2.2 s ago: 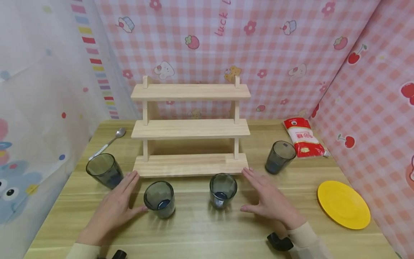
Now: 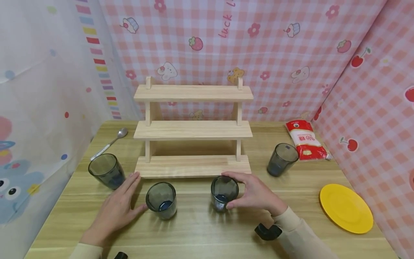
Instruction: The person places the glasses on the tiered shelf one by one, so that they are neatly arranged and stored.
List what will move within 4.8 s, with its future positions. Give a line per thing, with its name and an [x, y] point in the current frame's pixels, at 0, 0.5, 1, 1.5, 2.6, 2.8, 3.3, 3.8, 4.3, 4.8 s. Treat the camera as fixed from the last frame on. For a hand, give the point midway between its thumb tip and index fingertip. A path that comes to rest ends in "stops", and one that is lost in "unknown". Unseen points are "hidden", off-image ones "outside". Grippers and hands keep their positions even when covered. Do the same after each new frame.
smoky gray drinking glass: [224, 193] [225, 191] [224, 174] [215, 146] [207, 95] [206, 87] [201, 80] [200, 76] [198, 74] [194, 73]
right hand: [222, 187] [223, 184] [221, 168] [214, 138] [205, 81] [203, 74] [200, 67] [201, 64] [199, 62] [196, 61]

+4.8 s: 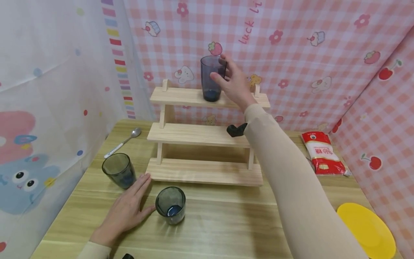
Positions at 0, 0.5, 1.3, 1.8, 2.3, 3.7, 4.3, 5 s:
smoky gray drinking glass: [171, 205] [171, 205] [171, 205] [171, 205] [171, 205] [171, 205] [174, 204] [196, 185]
right hand: [215, 66] [214, 67] [242, 124] [230, 149] [216, 162] [177, 200] [177, 199] [198, 180]

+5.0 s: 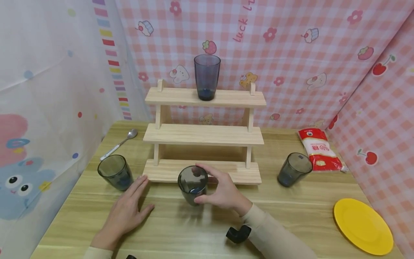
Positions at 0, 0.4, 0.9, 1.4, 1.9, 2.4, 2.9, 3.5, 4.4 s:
smoky gray drinking glass: [193, 185] [207, 157] [205, 131] [205, 123] [207, 121] stops
right hand: [194, 179] [207, 150] [207, 122] [207, 113] [209, 112] [209, 110] [209, 110] [220, 117] [247, 176]

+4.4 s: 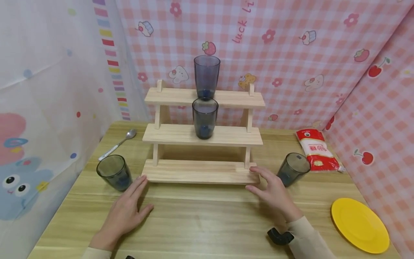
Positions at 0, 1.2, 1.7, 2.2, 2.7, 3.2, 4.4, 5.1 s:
smoky gray drinking glass: [115, 173] [115, 173] [115, 173] [115, 173] [115, 172] [118, 173] [172, 160] [172, 160]
left hand: [152, 189] [133, 174] [109, 167] [117, 171] [119, 172] [123, 172] [174, 159] [173, 159]

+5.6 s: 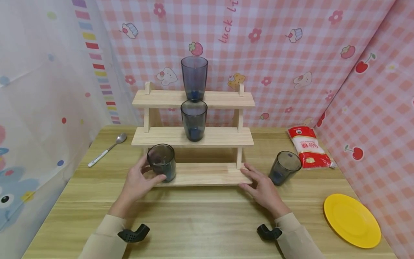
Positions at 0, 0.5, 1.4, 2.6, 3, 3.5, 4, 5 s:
smoky gray drinking glass: [285, 168] [285, 168] [285, 168] [285, 168] [286, 168] [286, 168] [286, 168] [248, 170]
left hand: [162, 162] [140, 171] [143, 177] stops
right hand: [238, 174] [238, 174] [238, 174] [293, 156] [286, 159] [282, 162] [282, 161] [247, 163]

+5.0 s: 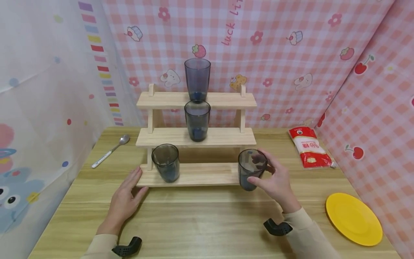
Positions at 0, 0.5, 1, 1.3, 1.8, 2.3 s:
smoky gray drinking glass: [251, 169] [237, 164] [230, 163] [227, 162] stops
right hand: [250, 162] [237, 159] [230, 155] [228, 155] stops

